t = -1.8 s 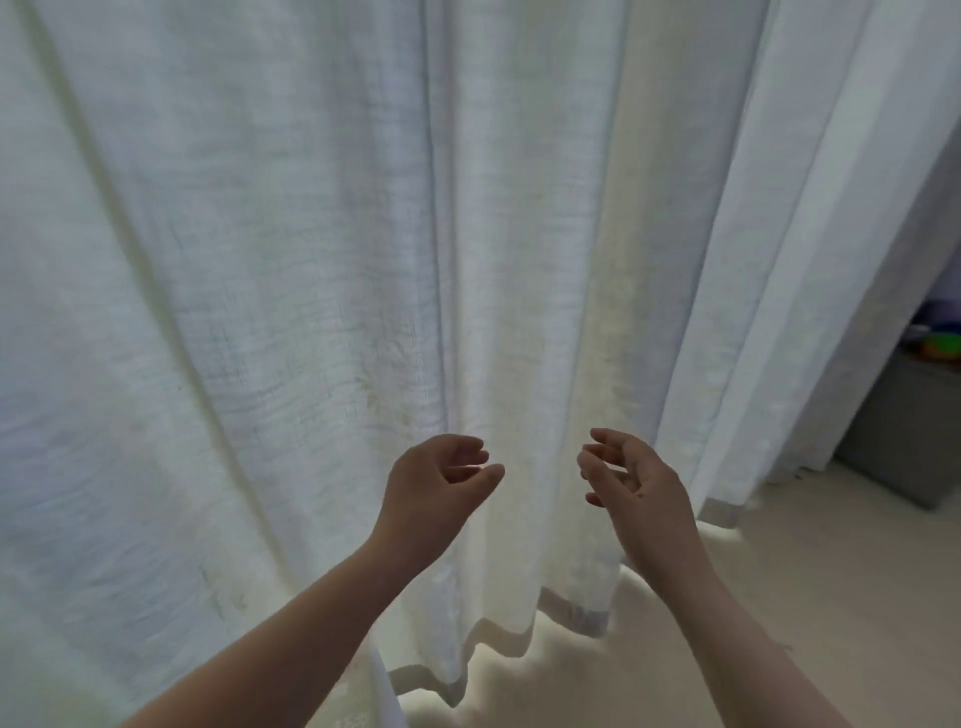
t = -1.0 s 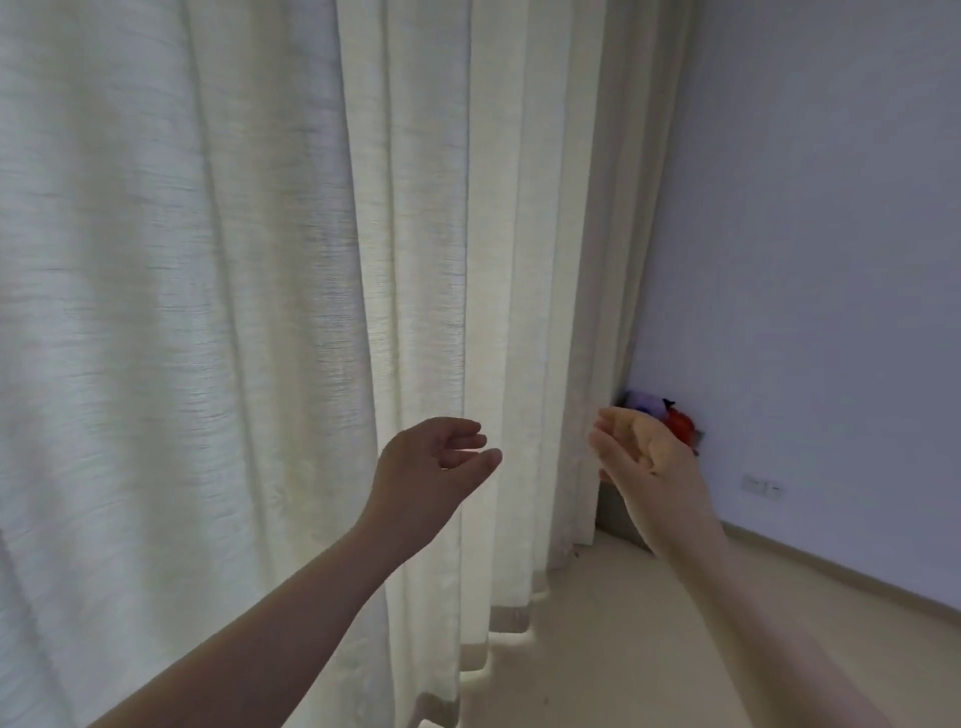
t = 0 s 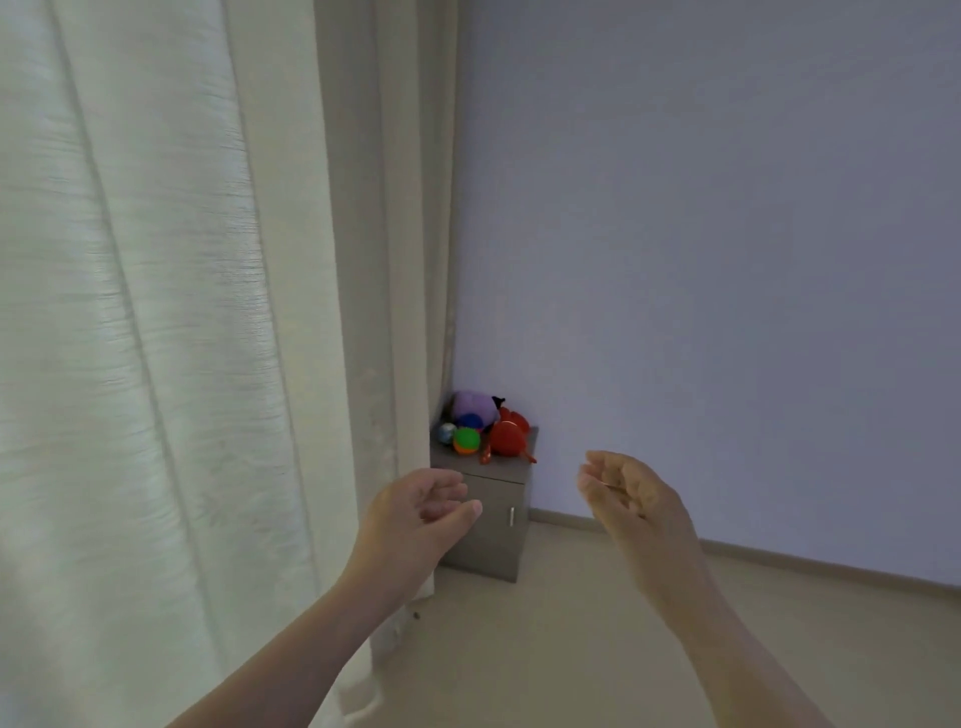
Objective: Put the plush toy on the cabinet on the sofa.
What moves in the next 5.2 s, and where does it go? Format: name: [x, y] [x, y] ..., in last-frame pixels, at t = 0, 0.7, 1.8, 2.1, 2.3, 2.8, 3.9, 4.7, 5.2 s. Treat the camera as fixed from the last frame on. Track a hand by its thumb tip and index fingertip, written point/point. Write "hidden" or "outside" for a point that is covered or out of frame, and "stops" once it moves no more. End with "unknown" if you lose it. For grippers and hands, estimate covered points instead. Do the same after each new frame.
purple plush toy: [473, 408] [473, 408] [473, 408] [473, 408] [473, 408] [476, 409] [486, 401] [480, 365] [467, 396]
red plush dog with yellow scarf: [509, 435] [509, 435] [509, 435] [509, 435] [509, 435] [507, 434] [513, 415] [516, 357] [485, 384]
left hand: [478, 504]/[466, 478] [498, 379]/[490, 375] [492, 361]/[485, 359] [478, 370]/[468, 371] [475, 376]/[465, 378] [472, 395]/[461, 398] [485, 379]/[471, 391] [486, 346]/[474, 360] [484, 371]/[472, 402]
right hand: [581, 475]/[580, 456] [547, 363]/[548, 358] [529, 351]/[528, 349] [515, 363]/[516, 364] [511, 375]/[513, 377] [505, 403]/[506, 405] [516, 392]/[516, 392] [516, 346]/[517, 344] [483, 368]/[483, 364]

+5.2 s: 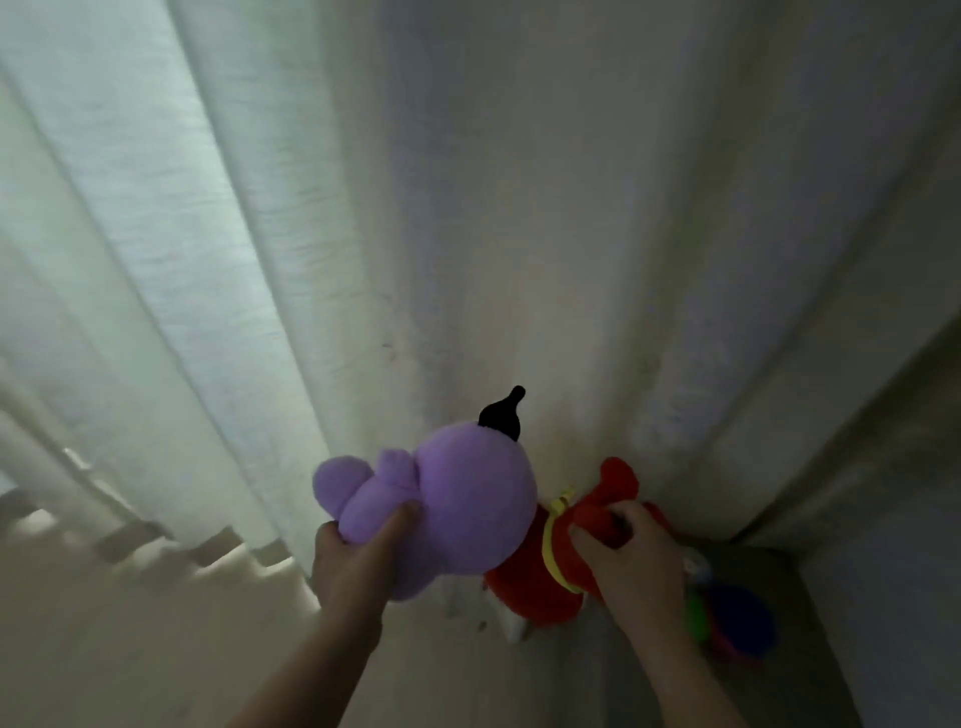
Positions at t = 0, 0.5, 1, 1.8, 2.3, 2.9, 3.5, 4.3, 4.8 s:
purple plush toy: [435, 503] outside outside outside hidden hidden hidden hidden hidden
red plush dog with yellow scarf: [563, 552] [7, 609] outside outside outside outside hidden hidden hidden
left hand: [413, 500]/[378, 513] outside outside unknown
right hand: [571, 520]/[592, 515] outside outside outside outside unknown

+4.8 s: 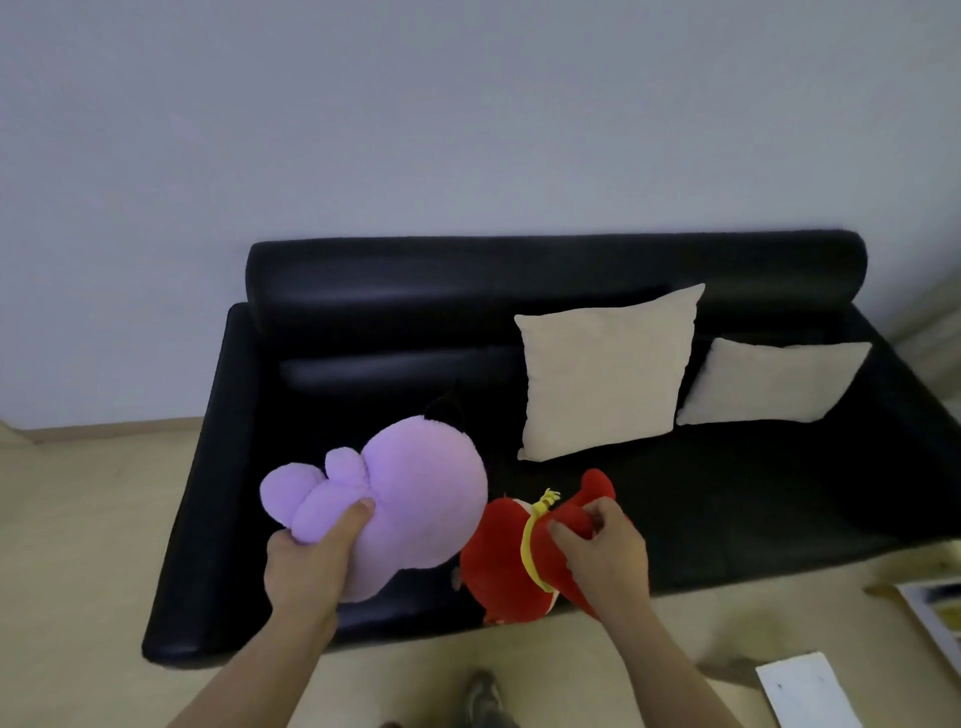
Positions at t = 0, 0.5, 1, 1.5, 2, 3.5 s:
purple plush toy: [386, 503] [386, 445] [382, 455] [375, 459] [374, 461] [345, 451]
red plush dog with yellow scarf: [538, 552] [515, 449] [484, 447] [459, 457] [425, 502] [439, 430]
left hand: [361, 494]/[322, 520] [375, 435]/[350, 460] [366, 432]/[362, 463] [382, 486]/[366, 464] [396, 489]/[378, 438] [337, 428]/[333, 433]
right hand: [553, 519]/[571, 516] [515, 438]/[529, 431] [475, 465]/[490, 461] [426, 478]/[441, 480] [448, 471]/[467, 475] [438, 415]/[476, 396]

